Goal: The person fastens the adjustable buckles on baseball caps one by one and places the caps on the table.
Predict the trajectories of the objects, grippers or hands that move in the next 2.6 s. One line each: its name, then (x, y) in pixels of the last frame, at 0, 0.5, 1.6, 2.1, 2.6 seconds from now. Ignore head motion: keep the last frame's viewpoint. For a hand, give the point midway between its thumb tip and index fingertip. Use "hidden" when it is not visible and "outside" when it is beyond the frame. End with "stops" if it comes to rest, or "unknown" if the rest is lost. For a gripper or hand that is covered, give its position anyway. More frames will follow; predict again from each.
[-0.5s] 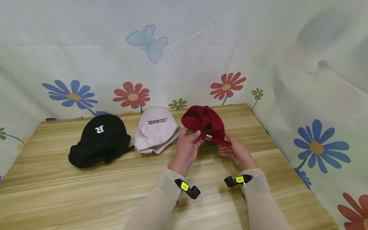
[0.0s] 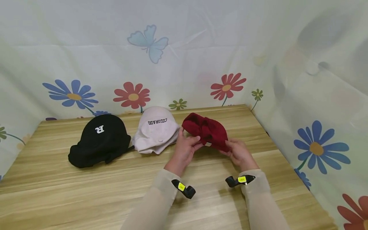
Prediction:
dark red baseball cap: (205, 130) (212, 129) (210, 124) stops
right hand: (219, 140) (225, 136) (224, 127) (223, 130) (222, 131)

